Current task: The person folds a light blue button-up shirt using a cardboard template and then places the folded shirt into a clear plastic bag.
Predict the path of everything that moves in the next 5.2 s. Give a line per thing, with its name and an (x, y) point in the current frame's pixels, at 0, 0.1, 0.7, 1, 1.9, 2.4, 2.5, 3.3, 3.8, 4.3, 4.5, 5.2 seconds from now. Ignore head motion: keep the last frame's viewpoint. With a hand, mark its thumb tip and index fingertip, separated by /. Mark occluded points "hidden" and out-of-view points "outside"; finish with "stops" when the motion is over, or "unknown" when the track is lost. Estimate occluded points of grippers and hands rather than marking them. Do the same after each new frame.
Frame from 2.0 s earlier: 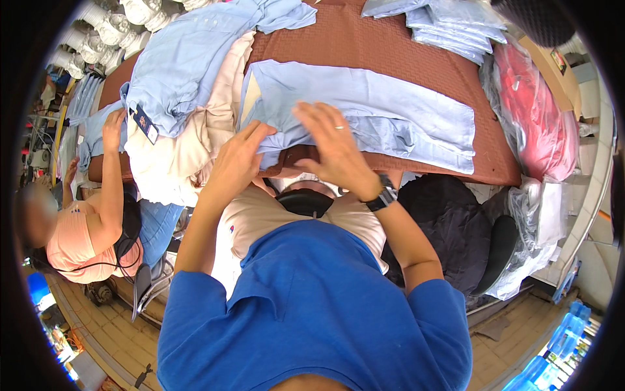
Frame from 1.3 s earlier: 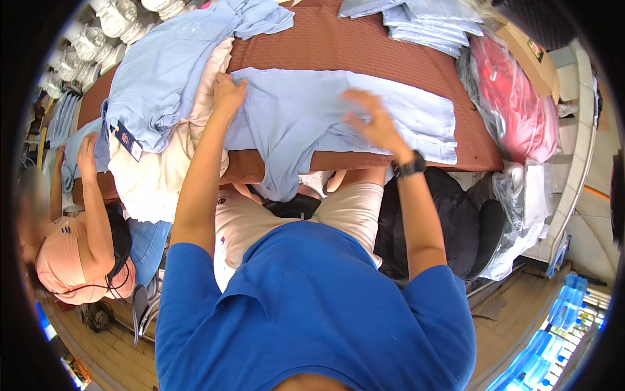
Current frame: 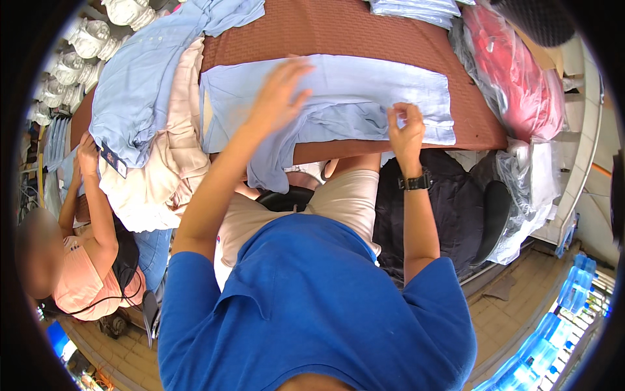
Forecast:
light blue button-up shirt: (322, 100) (322, 95) (329, 96) (332, 92) (334, 99) (311, 100) (308, 100) (308, 102) (307, 103) (308, 102) (302, 105) (321, 99)
left hand: (309, 91)/(313, 67) (346, 102)/(362, 86) (368, 88)/(384, 81) (365, 112)/(383, 106) (332, 82)/(328, 59) (210, 80)/(210, 70) (209, 72)/(209, 64) (215, 74)/(206, 74) (234, 79)/(239, 67) (258, 109)/(267, 104) (246, 85)/(260, 92) (262, 101)/(257, 100)
right hand: (390, 109)/(396, 107) (381, 115)/(388, 112) (386, 106)/(386, 95) (400, 112)/(414, 103) (410, 85)/(425, 73) (367, 69)/(372, 49) (316, 77)/(316, 56) (289, 80)/(291, 62) (293, 76)/(298, 55) (270, 201)/(264, 190) (276, 147)/(267, 131) (374, 72)/(381, 72)

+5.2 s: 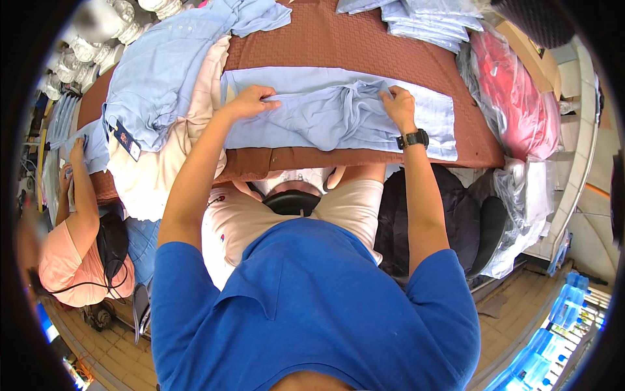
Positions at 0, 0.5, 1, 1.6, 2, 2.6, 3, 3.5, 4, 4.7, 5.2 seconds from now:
light blue button-up shirt: (334, 109) (331, 110) (327, 108) (338, 109) (337, 109) (337, 108) (340, 107) (324, 108) (318, 107) stops
left hand: (278, 106)/(272, 104) (270, 89)/(265, 85) (306, 95)/(301, 71) (279, 88)/(270, 64) (391, 118)/(396, 92) (410, 132)/(418, 114) (415, 120)/(418, 101) (386, 107)/(385, 79) (375, 88)/(372, 75) (384, 116)/(381, 91) (382, 113)/(381, 87)
right hand: (385, 88)/(391, 89) (399, 80)/(403, 79) (341, 92)/(348, 71) (398, 85)/(417, 73) (435, 123)/(450, 126) (439, 114)/(442, 115) (444, 107)/(442, 105) (413, 113)/(416, 102) (396, 108)/(399, 93) (386, 103)/(393, 87) (405, 111)/(415, 113)

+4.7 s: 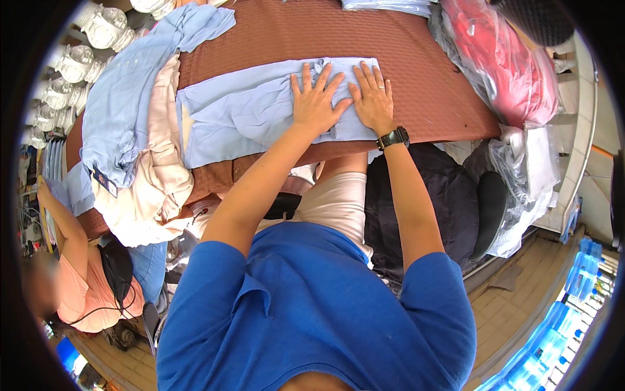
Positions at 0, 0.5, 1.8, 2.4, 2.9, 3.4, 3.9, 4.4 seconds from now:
light blue button-up shirt: (278, 108) (281, 105) (235, 109) (233, 112) (230, 114) (235, 114) (242, 73) (286, 72)
left hand: (350, 101)/(343, 74) (347, 98)/(341, 70) (199, 96)/(214, 97) (197, 121)/(178, 98) (202, 147)/(184, 148) (206, 154)/(184, 147) (186, 93)/(177, 88) (240, 117)/(249, 108)
right hand: (352, 85)/(358, 67) (376, 90)/(389, 91) (263, 96)/(267, 73) (260, 104)/(278, 76) (226, 89)/(227, 67) (194, 96)/(198, 83) (242, 16)/(240, 7) (355, 101)/(335, 91)

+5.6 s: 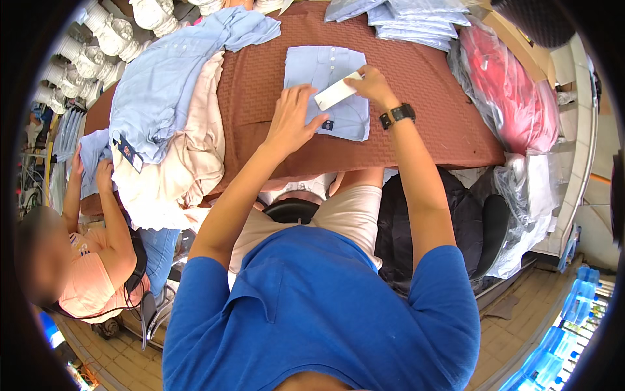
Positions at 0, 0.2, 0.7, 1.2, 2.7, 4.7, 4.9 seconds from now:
left hand: (325, 116)/(316, 93) (330, 91)/(322, 79) (283, 106)/(269, 100) (285, 121)/(273, 113) (295, 62)/(289, 63) (295, 121)/(285, 124) (297, 122)/(290, 128)
right hand: (341, 83)/(352, 78) (335, 52)/(343, 52) (376, 117)/(382, 117) (366, 122)/(374, 126) (348, 73)/(364, 67) (354, 123)/(371, 127) (363, 122)/(374, 130)

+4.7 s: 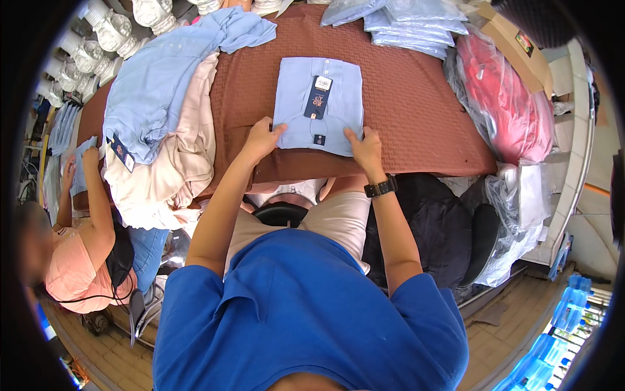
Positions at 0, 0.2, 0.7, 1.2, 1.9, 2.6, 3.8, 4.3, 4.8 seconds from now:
light blue button-up shirt: (318, 105) (322, 108) (317, 119) (317, 119) (317, 119) (317, 119) (317, 121) (329, 125) (325, 126)
clear plastic bag: hidden hidden hidden (413, 2) (382, 84) outside (309, 40) (315, 41) (314, 53)
left hand: (286, 124)/(277, 127) (289, 126)/(282, 132) (275, 142)/(257, 142) (249, 126)/(241, 111) (365, 21)/(359, 15) outside (291, 39)/(299, 40) (313, 59)/(318, 54) (338, 93)/(351, 78)
right hand: (345, 129)/(362, 134) (354, 129)/(365, 137) (372, 75)/(384, 68) (418, 6)/outside (394, 16)/outside outside (342, 86)/(346, 80) (363, 97)/(367, 91) (361, 87)/(357, 83)

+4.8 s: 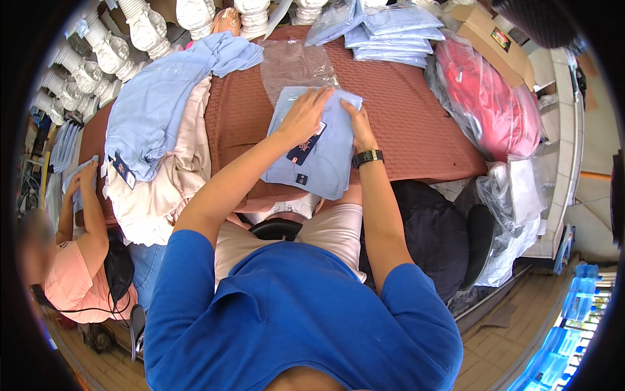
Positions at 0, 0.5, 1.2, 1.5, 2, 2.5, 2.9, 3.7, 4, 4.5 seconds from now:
left hand: (323, 110)/(334, 95) (334, 106)/(351, 91) (329, 115)/(347, 104) (331, 118)/(349, 110) (327, 123)/(343, 113) (317, 109)/(344, 95) (318, 117)/(341, 108) (309, 139)/(331, 133) (270, 141)/(261, 132) (285, 153)/(282, 155)
right hand: (344, 103)/(341, 99) (350, 99)/(339, 96) (340, 112)/(340, 101) (343, 112)/(354, 104) (340, 114)/(350, 104) (335, 111)/(332, 100) (336, 111)/(331, 100) (345, 115)/(350, 110) (351, 135)/(352, 135) (336, 154)/(343, 157)

